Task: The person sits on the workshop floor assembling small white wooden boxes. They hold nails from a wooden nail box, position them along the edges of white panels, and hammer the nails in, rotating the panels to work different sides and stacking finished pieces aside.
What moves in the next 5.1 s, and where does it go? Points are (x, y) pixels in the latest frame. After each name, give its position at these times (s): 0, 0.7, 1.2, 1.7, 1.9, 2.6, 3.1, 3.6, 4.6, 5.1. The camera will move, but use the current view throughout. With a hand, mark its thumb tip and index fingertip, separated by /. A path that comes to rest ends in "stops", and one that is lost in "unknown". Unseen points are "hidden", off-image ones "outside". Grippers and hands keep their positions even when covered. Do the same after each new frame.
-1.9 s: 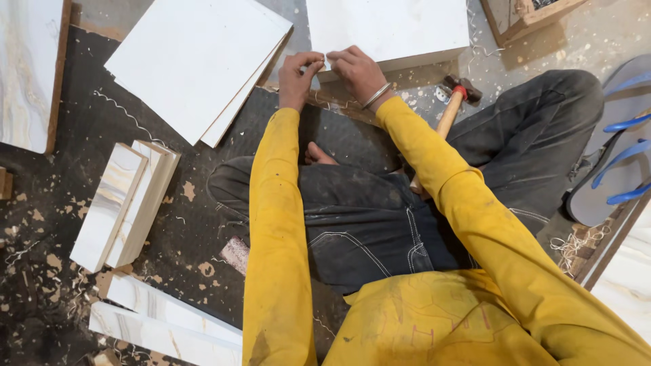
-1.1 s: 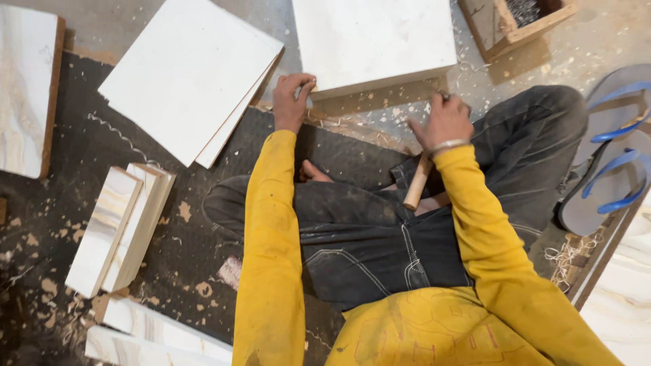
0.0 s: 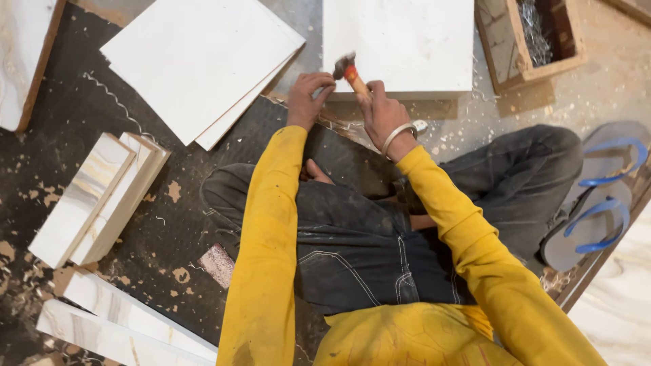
wooden-handled hammer: (362, 91) (366, 75) (369, 99) (362, 93) (362, 96) (360, 98) (377, 84) (366, 78) (369, 65) (382, 47)
left hand: (333, 88)/(332, 82) (332, 93)/(331, 85) (334, 91)/(335, 84) (332, 90)/(333, 83) (333, 92)/(335, 85) (332, 93)/(334, 86) (327, 102)/(328, 83) (329, 95)/(326, 83) (336, 86)/(330, 76) (347, 66)/(345, 55)
right hand: (361, 97)/(370, 91) (369, 85)/(373, 78) (369, 103)/(374, 98) (361, 100)/(366, 90) (362, 99)/(368, 90) (357, 102)/(366, 96) (364, 93)/(381, 83) (354, 94)/(373, 79) (357, 81)/(375, 70) (366, 67)/(388, 46)

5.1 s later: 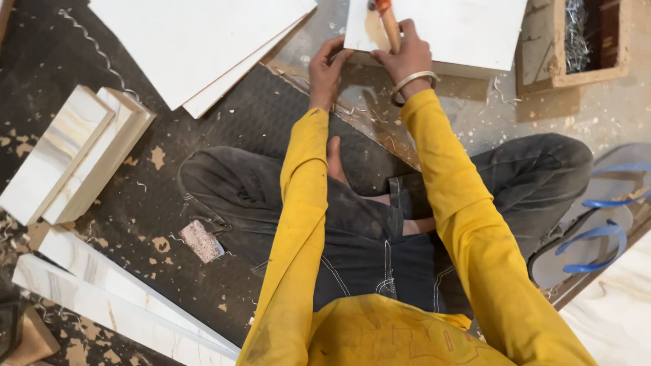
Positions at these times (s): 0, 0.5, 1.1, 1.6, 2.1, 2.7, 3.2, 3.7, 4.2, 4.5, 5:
left hand: (350, 48)/(349, 33) (346, 53)/(338, 38) (347, 54)/(343, 43) (347, 52)/(342, 40) (357, 50)/(347, 25) (354, 51)/(345, 29) (355, 51)/(346, 29) (349, 49)/(344, 34) (345, 53)/(344, 42) (346, 52)/(344, 41) (348, 34)/(356, 34)

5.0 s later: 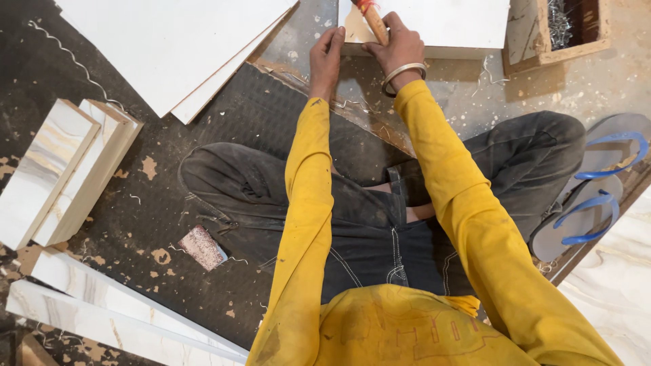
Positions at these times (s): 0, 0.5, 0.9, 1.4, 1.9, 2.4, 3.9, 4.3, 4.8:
wooden-handled hammer: (377, 25) (394, 47) (388, 51) (411, 27) (424, 16) (387, 41) (474, 149) (461, 149) (467, 136)
left hand: (342, 27)/(349, 27) (335, 28)/(331, 19) (333, 29)/(330, 22) (335, 26)/(334, 18) (337, 26)/(334, 19) (334, 27)/(334, 19) (330, 47)/(332, 48) (350, 37)/(341, 23) outside
right hand: (362, 44)/(385, 26) (384, 51)/(389, 60) (389, 47)/(393, 56) (406, 31)/(409, 26) (414, 39)/(420, 36) (390, 40)/(399, 45) (478, 138)/(461, 131) (462, 156)/(453, 149) (467, 141)/(451, 132)

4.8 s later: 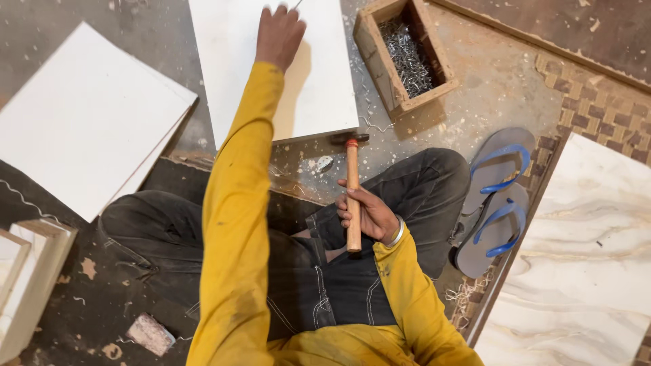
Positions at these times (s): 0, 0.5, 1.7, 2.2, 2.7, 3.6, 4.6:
wooden-handled hammer: (353, 186) (351, 191) (357, 192) (338, 196) (291, 185) (302, 171) (395, 204)
left hand: (294, 26)/(299, 26) (253, 143)/(249, 137) (275, 141)/(271, 138) (274, 142)/(271, 139) (272, 141)/(269, 133) (236, 128)/(223, 122) (225, 128)/(206, 115)
right hand: (352, 190)/(340, 184) (348, 199)/(339, 194) (347, 206)/(345, 198) (327, 219)/(327, 205) (295, 208)/(300, 200) (301, 202)/(306, 187) (325, 224)/(322, 206)

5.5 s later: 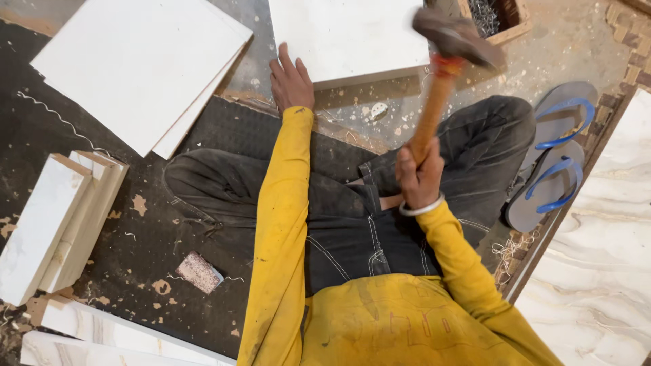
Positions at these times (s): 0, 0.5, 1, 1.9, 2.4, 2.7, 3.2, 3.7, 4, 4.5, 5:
wooden-handled hammer: (435, 102) (373, 113) (409, 92) (424, 77) (421, 104) (428, 103) (431, 45) (444, 61) (442, 61) (431, 43) (436, 41)
left hand: (298, 59)/(283, 43) (301, 61)/(285, 43) (341, 37)/(314, 6) outside (346, 20)/(352, 10) (338, 42)/(341, 39) (344, 30)/(345, 31) outside outside (337, 48)/(333, 49) (355, 48)/(354, 46)
right hand: (405, 154)/(409, 154) (378, 154)/(390, 146) (392, 137)/(386, 135) (391, 124)/(378, 121) (387, 131)/(377, 125) (393, 130)/(386, 119) (388, 79)/(405, 50) (390, 75)/(408, 47) (388, 76)/(403, 52) stops

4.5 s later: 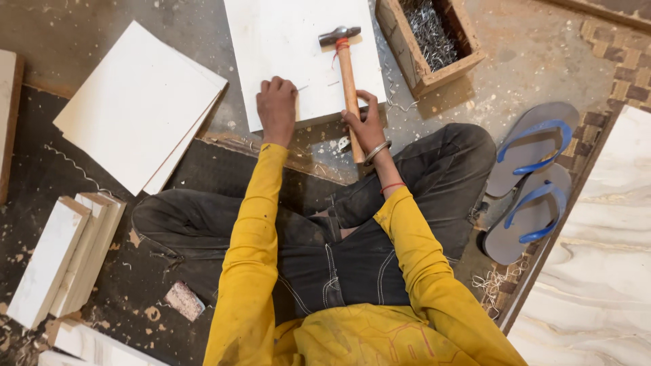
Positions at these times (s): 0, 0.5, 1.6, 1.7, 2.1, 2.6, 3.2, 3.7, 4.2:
wooden-handled hammer: (350, 89) (350, 89) (358, 115) (354, 102) (356, 90) (334, 196) (311, 206) stops
partly assembled white wooden box: (303, 53) (303, 53) (303, 53) (303, 53) (299, 43) (303, 70) (291, 49) (297, 17) (288, 15)
left hand: (295, 92)/(292, 92) (309, 91)/(307, 89) (412, 1)/outside (378, 15)/outside (267, 106)/(249, 97) (254, 98)/(257, 99) (244, 96)/(253, 104) (262, 82)/(259, 83) (375, 150)/(372, 109)
right hand: (343, 113)/(356, 92) (342, 112)/(356, 91) (346, 111)/(357, 83) (339, 112)/(356, 85) (351, 104)/(365, 82) (359, 214)/(354, 187) (339, 92)/(363, 58) (377, 69)/(370, 62) (383, 83)/(370, 81)

